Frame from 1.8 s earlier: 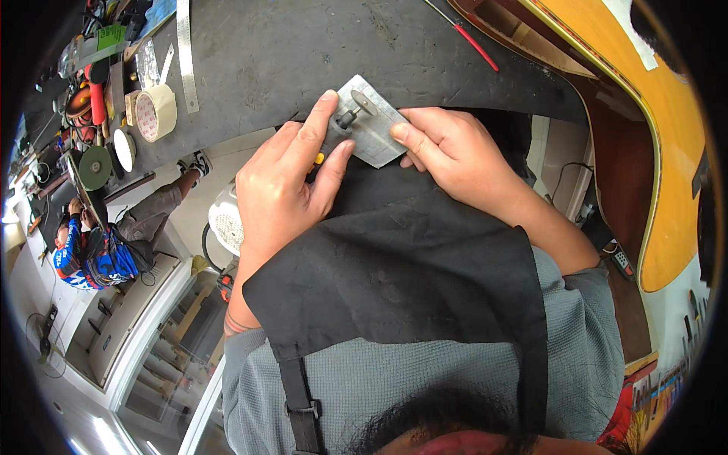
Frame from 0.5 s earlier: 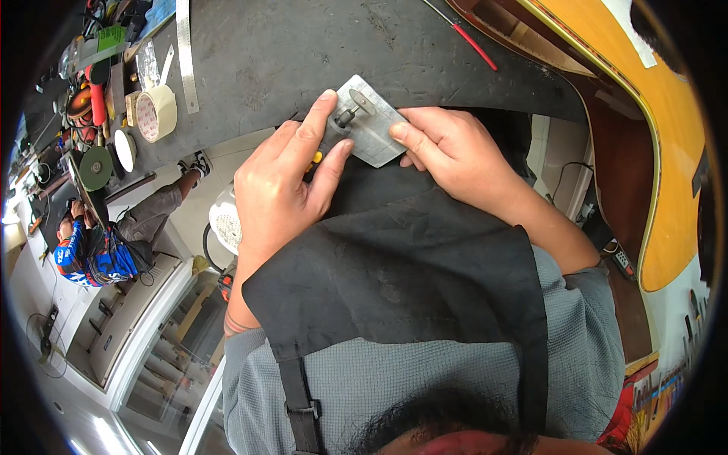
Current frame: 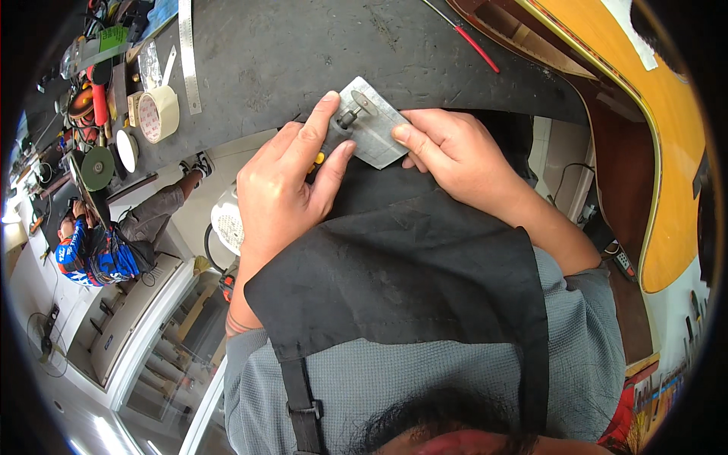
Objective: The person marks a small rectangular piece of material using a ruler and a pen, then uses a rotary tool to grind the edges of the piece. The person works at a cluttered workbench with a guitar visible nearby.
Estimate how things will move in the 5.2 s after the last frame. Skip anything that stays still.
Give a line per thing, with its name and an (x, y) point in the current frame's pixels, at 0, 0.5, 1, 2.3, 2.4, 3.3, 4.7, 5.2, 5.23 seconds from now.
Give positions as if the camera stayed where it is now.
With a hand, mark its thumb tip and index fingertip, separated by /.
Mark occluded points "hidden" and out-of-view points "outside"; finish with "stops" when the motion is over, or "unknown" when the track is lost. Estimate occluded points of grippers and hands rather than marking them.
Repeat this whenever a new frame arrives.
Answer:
gray and yellow rotary tool: (330, 141) (330, 141) (332, 141) (342, 148) (343, 146) (339, 152) (329, 152) (257, 184) (258, 184)
small rectangular gray and black plate: (374, 123) (375, 123) (375, 123) (379, 128) (378, 128) (385, 121) (398, 126) (368, 115) (368, 115)
right hand: (395, 132)/(394, 136) (394, 130)/(393, 135) (395, 130)/(396, 137) (401, 136)/(410, 148) (401, 136)/(411, 149) (406, 133)/(400, 135) (426, 133)/(394, 98) (418, 149)/(396, 136) (417, 149)/(397, 136)

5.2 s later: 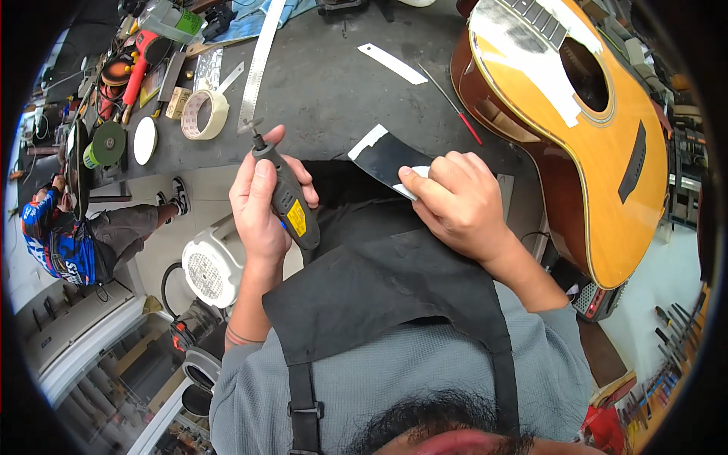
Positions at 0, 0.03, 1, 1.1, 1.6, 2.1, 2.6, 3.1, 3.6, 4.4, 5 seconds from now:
gray and yellow rotary tool: (288, 198) (288, 198) (292, 198) (293, 199) (300, 202) (327, 182) (349, 181) stops
small rectangular gray and black plate: (390, 160) (390, 161) (387, 165) (386, 164) (382, 149) (398, 172) stops
left hand: (259, 159)/(280, 130) (258, 159)/(279, 130) (268, 159)/(287, 132) (270, 160)/(288, 133) (283, 167)/(302, 137) (343, 181)/(347, 152) (366, 184)/(361, 151) (371, 183)/(364, 151) stops
right hand: (419, 191)/(410, 176) (419, 191)/(410, 177) (417, 196)/(406, 185) (417, 197)/(406, 185) (412, 186)/(373, 158) (409, 171)/(407, 173) (410, 179)/(398, 171) (408, 181)/(395, 174) stops

